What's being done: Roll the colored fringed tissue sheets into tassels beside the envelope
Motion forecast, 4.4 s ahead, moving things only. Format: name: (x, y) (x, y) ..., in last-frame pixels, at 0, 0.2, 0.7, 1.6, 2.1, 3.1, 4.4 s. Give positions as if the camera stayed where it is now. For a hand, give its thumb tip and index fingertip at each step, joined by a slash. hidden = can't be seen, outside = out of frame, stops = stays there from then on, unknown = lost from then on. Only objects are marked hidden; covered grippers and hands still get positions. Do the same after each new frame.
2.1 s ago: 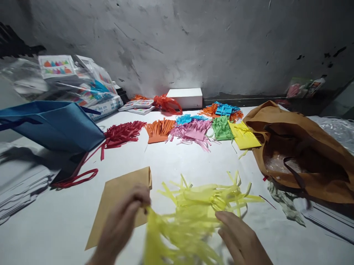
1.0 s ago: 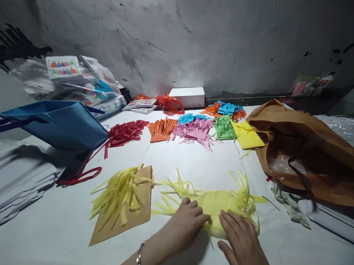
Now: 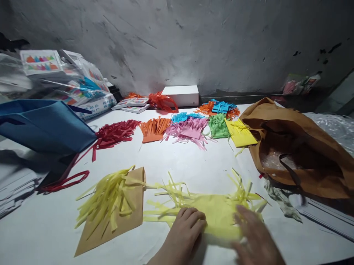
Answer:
yellow fringed tissue sheet: (215, 214) (210, 220) (209, 214) (206, 218) (205, 218) (205, 223) (210, 223)
left hand: (200, 229)/(209, 229) (199, 234)/(207, 236) (195, 207)/(195, 214) (200, 225)/(204, 230) (189, 216)/(191, 224) (192, 221)/(194, 227) (196, 218)/(200, 222)
right hand: (241, 232)/(239, 214) (225, 237)/(214, 231) (221, 204)/(222, 213) (213, 230)/(208, 225) (221, 213)/(220, 221) (221, 222)/(215, 226) (224, 222)/(220, 227)

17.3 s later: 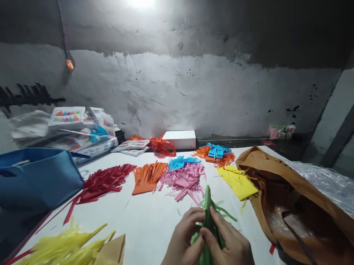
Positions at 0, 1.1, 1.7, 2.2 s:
stack of green fringed tissue: (209, 228) outside stops
left hand: (208, 234)/(213, 222) outside outside outside
right hand: (206, 230)/(208, 208) outside outside outside

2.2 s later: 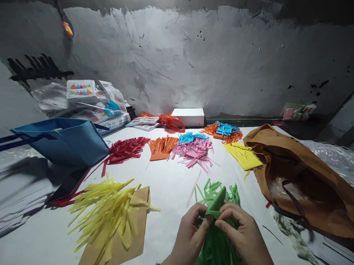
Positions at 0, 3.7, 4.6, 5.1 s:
stack of green fringed tissue: (216, 219) (227, 154) stops
green fringed tissue sheet: hidden outside (192, 256) (200, 257)
right hand: (219, 216)/(224, 226) outside outside outside/(279, 248)

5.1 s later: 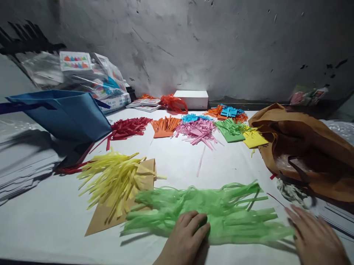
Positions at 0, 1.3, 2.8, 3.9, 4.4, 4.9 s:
green fringed tissue sheet: (205, 215) (211, 225) (205, 223) (204, 226) (209, 229) (212, 227)
left hand: (200, 236)/(210, 227) (194, 208)/(192, 214) (196, 222)/(194, 219) (198, 226)/(198, 228) (202, 225)/(198, 232) (203, 222)/(200, 229)
right hand: (292, 230)/(280, 209) (225, 214)/(225, 221) (219, 229)/(214, 235) (214, 226)/(211, 236) (228, 231)/(219, 234) (226, 223)/(218, 226)

